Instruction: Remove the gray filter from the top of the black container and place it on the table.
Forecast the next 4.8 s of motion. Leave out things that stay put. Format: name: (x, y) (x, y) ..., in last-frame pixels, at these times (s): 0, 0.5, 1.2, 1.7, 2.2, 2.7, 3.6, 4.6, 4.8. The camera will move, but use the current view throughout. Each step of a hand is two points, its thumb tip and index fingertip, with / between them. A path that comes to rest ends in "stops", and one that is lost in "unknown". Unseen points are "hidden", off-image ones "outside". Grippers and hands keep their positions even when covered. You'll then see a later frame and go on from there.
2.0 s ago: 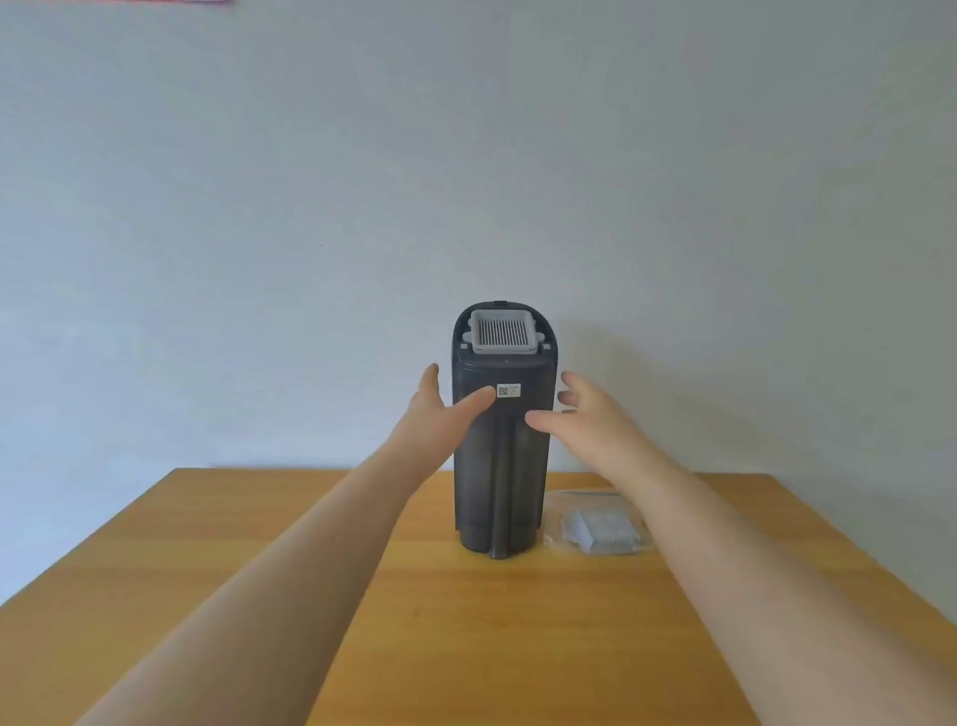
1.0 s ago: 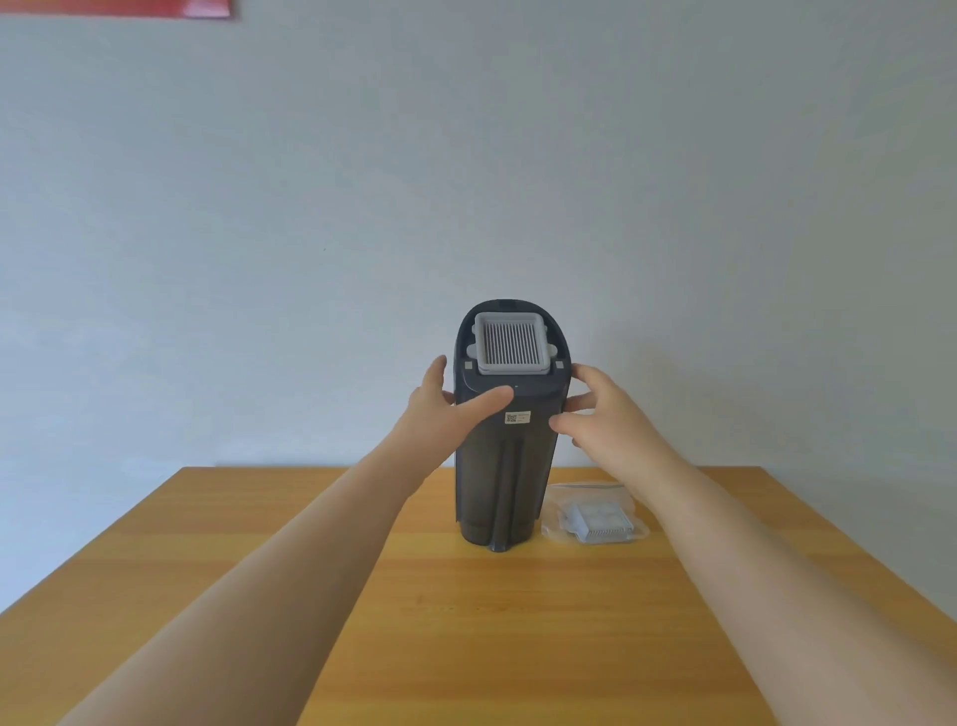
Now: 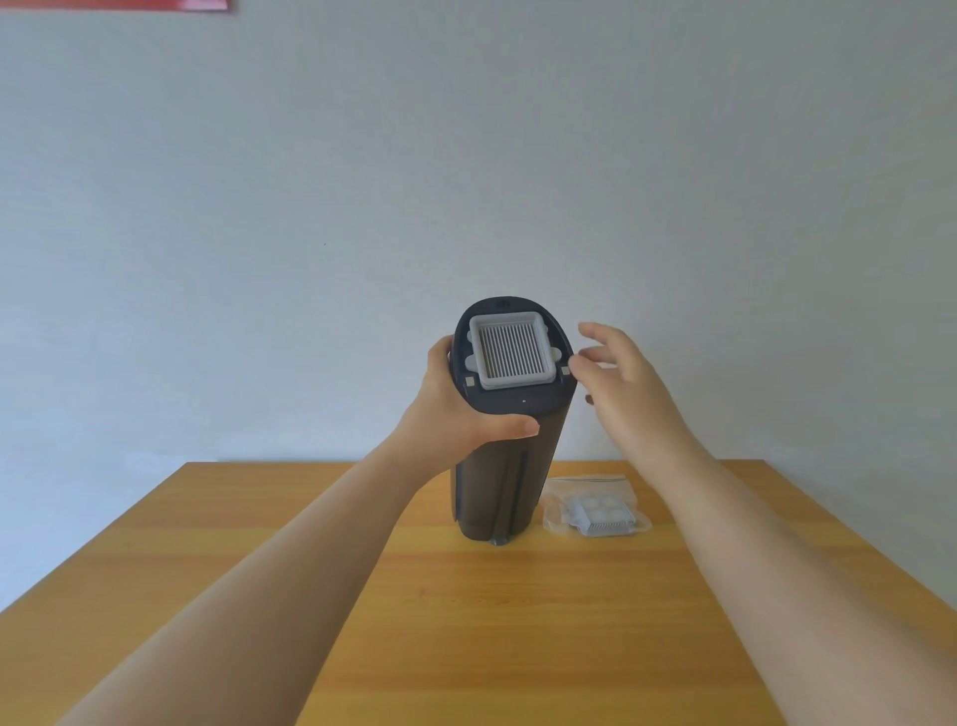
old gray pleated filter: (513, 350) (512, 350) (528, 353) (522, 346) (573, 304) (586, 317) (553, 317) (576, 366) (591, 412)
left hand: (531, 428)/(474, 339) (534, 432)/(479, 339) (544, 433)/(491, 339) (535, 432)/(484, 339) (534, 430)/(483, 337) (532, 419)/(487, 330) (512, 375)/(479, 346) (481, 435)/(500, 426) (508, 454)/(525, 443)
right hand: (576, 354)/(576, 320) (549, 356)/(552, 331) (554, 364)/(566, 343) (556, 346)/(562, 357) (605, 319)/(596, 338) (611, 339)/(602, 338) (575, 338)/(565, 343) (603, 379)/(598, 386) (618, 422)/(612, 426)

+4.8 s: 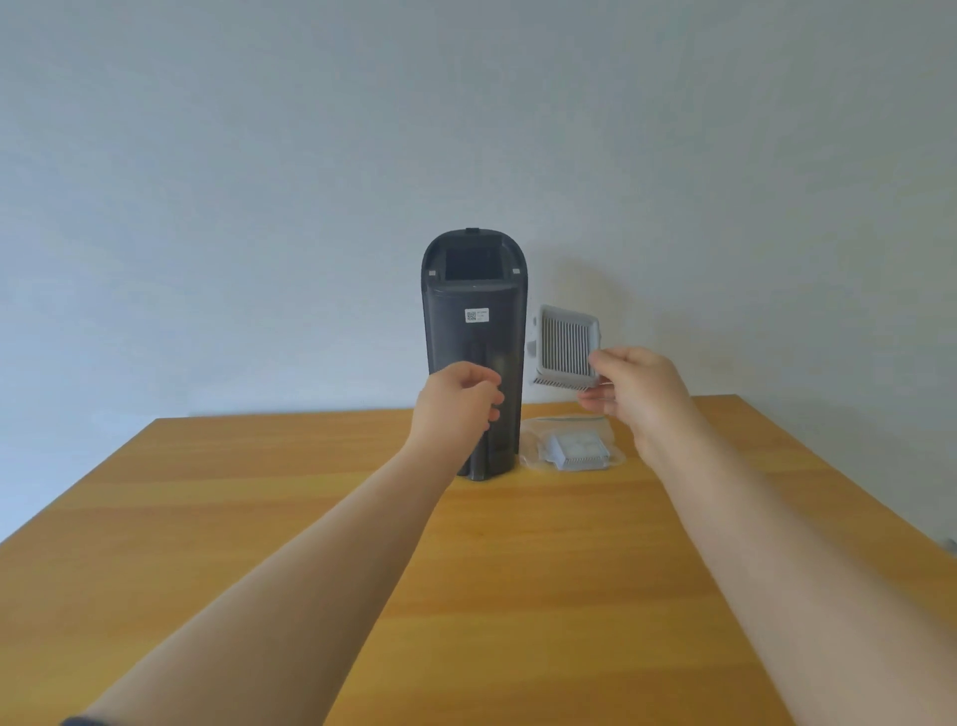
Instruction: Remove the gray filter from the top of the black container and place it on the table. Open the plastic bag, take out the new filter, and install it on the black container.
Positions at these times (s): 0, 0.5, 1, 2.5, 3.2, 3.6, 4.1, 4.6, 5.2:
old gray pleated filter: (565, 347) (586, 471) (597, 505) (596, 515) stops
new light gray filter: (577, 449) (577, 449) (577, 449) (600, 421) (572, 446) (515, 480) (484, 503) (475, 522) (477, 526)
clear plastic zip bag: (571, 443) (571, 443) (571, 443) (592, 412) (567, 427) (529, 465) (499, 487) (485, 498) (489, 505)
left hand: (481, 393)/(498, 381) (541, 461)/(545, 454) (559, 499)/(559, 491) (549, 465)/(543, 463) (550, 445)/(547, 448) (498, 462)/(499, 456) (462, 487)/(458, 492) (500, 434)/(491, 455) (476, 451)/(480, 463)
right hand: (593, 357)/(587, 361) (612, 462)/(611, 471) (615, 487)/(626, 509) (625, 424)/(645, 402) (610, 422)/(601, 427) (583, 434)/(573, 443) (531, 475)/(527, 479) (498, 463)/(495, 469) (495, 464)/(500, 470)

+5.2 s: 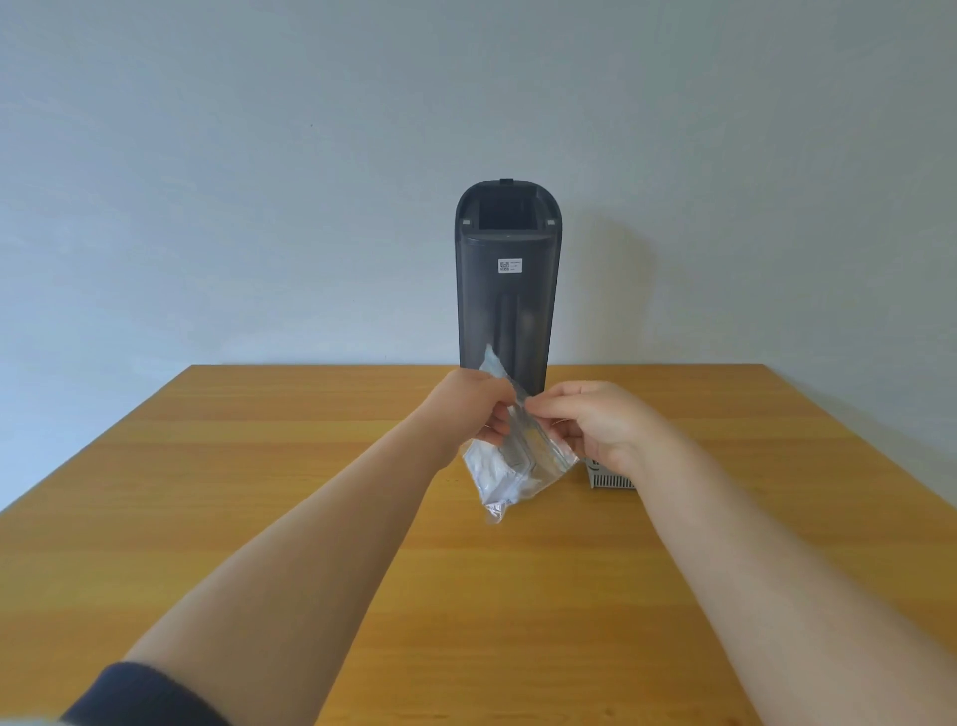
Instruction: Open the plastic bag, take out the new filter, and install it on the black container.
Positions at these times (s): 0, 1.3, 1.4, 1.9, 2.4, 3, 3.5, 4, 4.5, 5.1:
new light gray filter: (502, 467) (527, 460) (527, 457) (536, 448) (545, 420) (551, 408) (548, 402) (582, 428) (585, 398) (543, 382)
clear plastic zip bag: (516, 446) (528, 451) (532, 448) (539, 439) (536, 426) (545, 417) (532, 427) (520, 444) (514, 459) (511, 460)
left hand: (503, 399)/(507, 409) (504, 409)/(486, 429) (495, 411)/(493, 428) (490, 416)/(490, 426) (468, 438)/(482, 440) (519, 460)/(517, 414) (482, 475)/(481, 415) (460, 441)/(461, 439) (467, 441)/(459, 406) (526, 403)/(526, 381)
right hand: (522, 410)/(527, 415) (526, 460)/(531, 436) (529, 463)/(531, 431) (540, 443)/(540, 427) (560, 388)/(553, 398) (576, 382)/(576, 391) (580, 391)/(573, 397) (594, 385)/(591, 399) (603, 371)/(597, 374) (576, 361)/(573, 368)

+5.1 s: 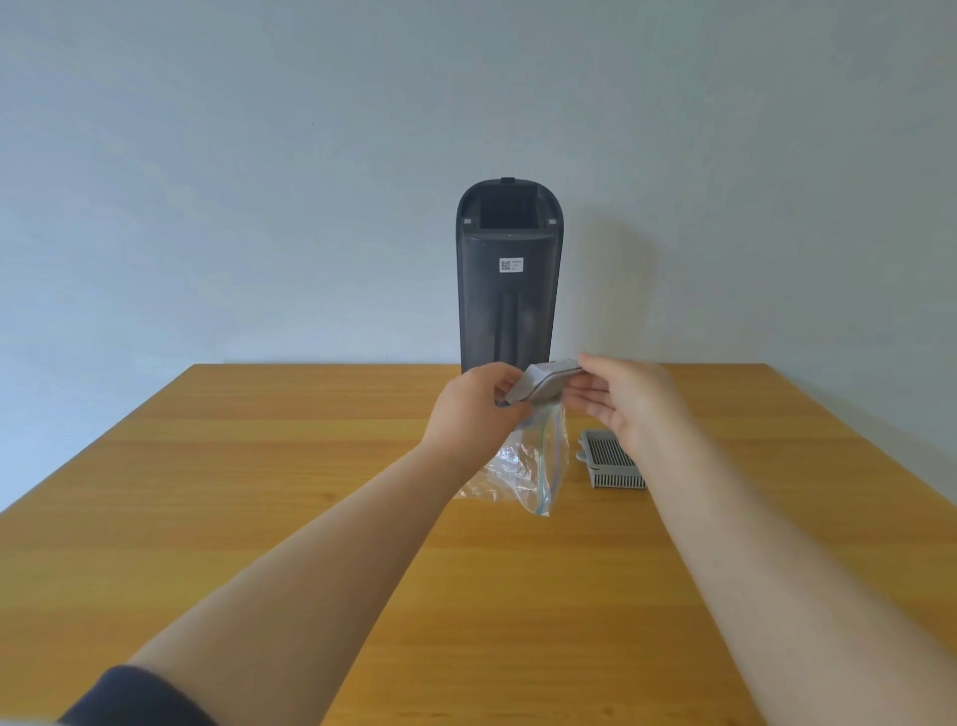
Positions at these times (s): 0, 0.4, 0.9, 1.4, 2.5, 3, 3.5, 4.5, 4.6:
new light gray filter: (544, 382) (533, 366) (538, 324) (556, 210) (567, 208) (544, 206) (524, 213) (521, 204) (521, 199)
left hand: (527, 402)/(527, 380) (500, 383)/(515, 390) (495, 311)/(507, 332) (461, 243)/(446, 238) (469, 205)/(475, 225) (463, 203)/(469, 212) (465, 189)/(491, 210) (467, 167)/(481, 205) (460, 168)/(483, 206)
right hand: (577, 361)/(574, 367) (577, 357)/(571, 356) (567, 325)/(570, 314) (583, 222)/(579, 221) (595, 222)/(590, 220) (582, 202)/(580, 197) (566, 196)/(571, 197) (552, 189)/(555, 193) (556, 186)/(559, 190)

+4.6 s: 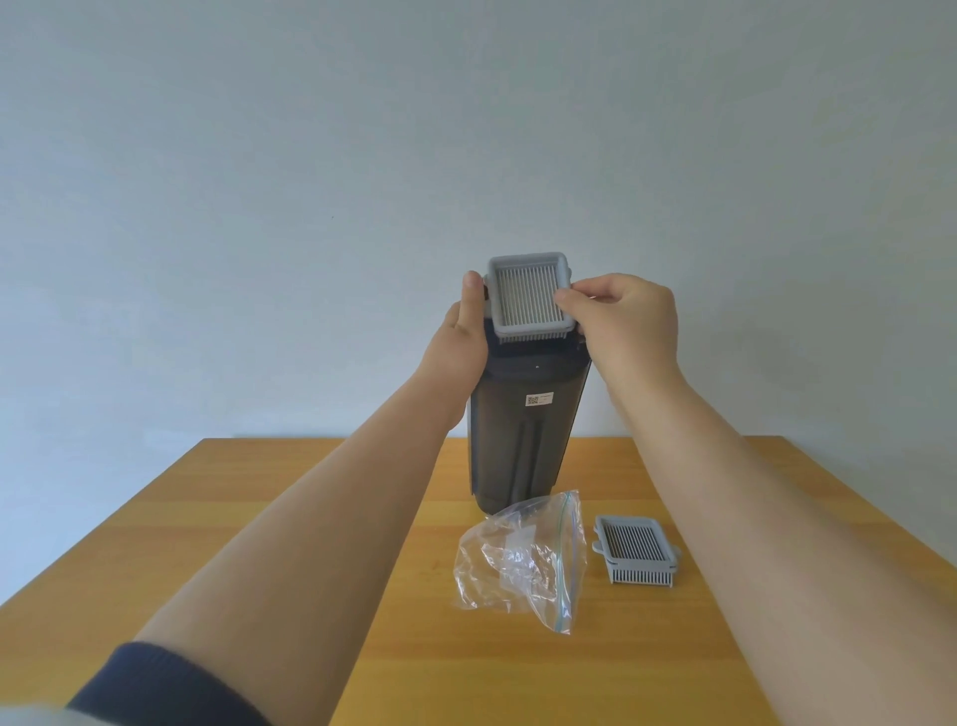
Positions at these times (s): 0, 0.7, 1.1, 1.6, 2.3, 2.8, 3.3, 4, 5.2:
new light gray filter: (529, 296) (532, 310) (530, 309) (525, 312) (526, 313) (525, 312) (534, 314) (536, 316) (517, 297)
left hand: (471, 269)/(492, 296) (479, 268)/(501, 302) (503, 279)/(501, 301) (502, 284)/(498, 301) (503, 290)/(502, 302) (489, 280)/(505, 302) (481, 280)/(500, 296) (487, 282)/(508, 297) (470, 324)/(476, 345)
right hand: (563, 285)/(566, 288) (566, 299)/(565, 304) (563, 306)/(567, 308) (553, 310)/(568, 303) (571, 296)/(555, 310) (569, 301)/(550, 305) (564, 319)/(577, 299) (577, 312)/(594, 301) (530, 340)/(541, 327)

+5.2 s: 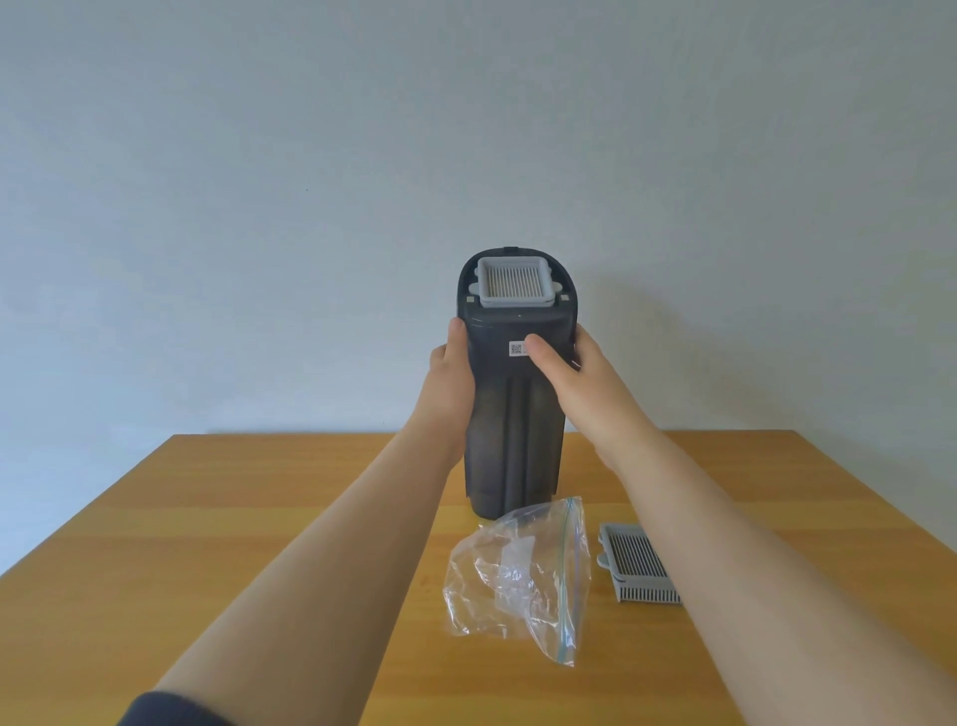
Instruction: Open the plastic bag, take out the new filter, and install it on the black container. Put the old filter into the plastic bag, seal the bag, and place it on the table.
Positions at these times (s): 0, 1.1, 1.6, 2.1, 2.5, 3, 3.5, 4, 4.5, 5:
old gray pleated filter: (641, 561) (641, 561) (641, 563) (645, 570) (624, 512) (583, 532) (576, 543) (534, 584) (530, 570) (523, 570)
clear plastic zip bag: (520, 578) (547, 586) (539, 567) (541, 566) (546, 564) (551, 585) (559, 572) (536, 565) (539, 558) (543, 568)
left hand: (461, 314)/(468, 336) (590, 563)/(531, 534) (527, 542)/(521, 524) (529, 535)/(528, 532) (521, 525)/(525, 531) (546, 522)/(549, 528) (548, 523)/(558, 528) (515, 502)/(523, 495) (484, 503)/(495, 508) (493, 513)/(508, 507)
right hand: (529, 332)/(541, 316) (592, 500)/(591, 487) (637, 543)/(624, 503) (628, 538)/(636, 538) (633, 488)/(637, 493) (585, 503)/(597, 508) (574, 505)/(583, 514) (573, 508)/(577, 536) (570, 523)/(577, 546) (575, 528)/(564, 510)

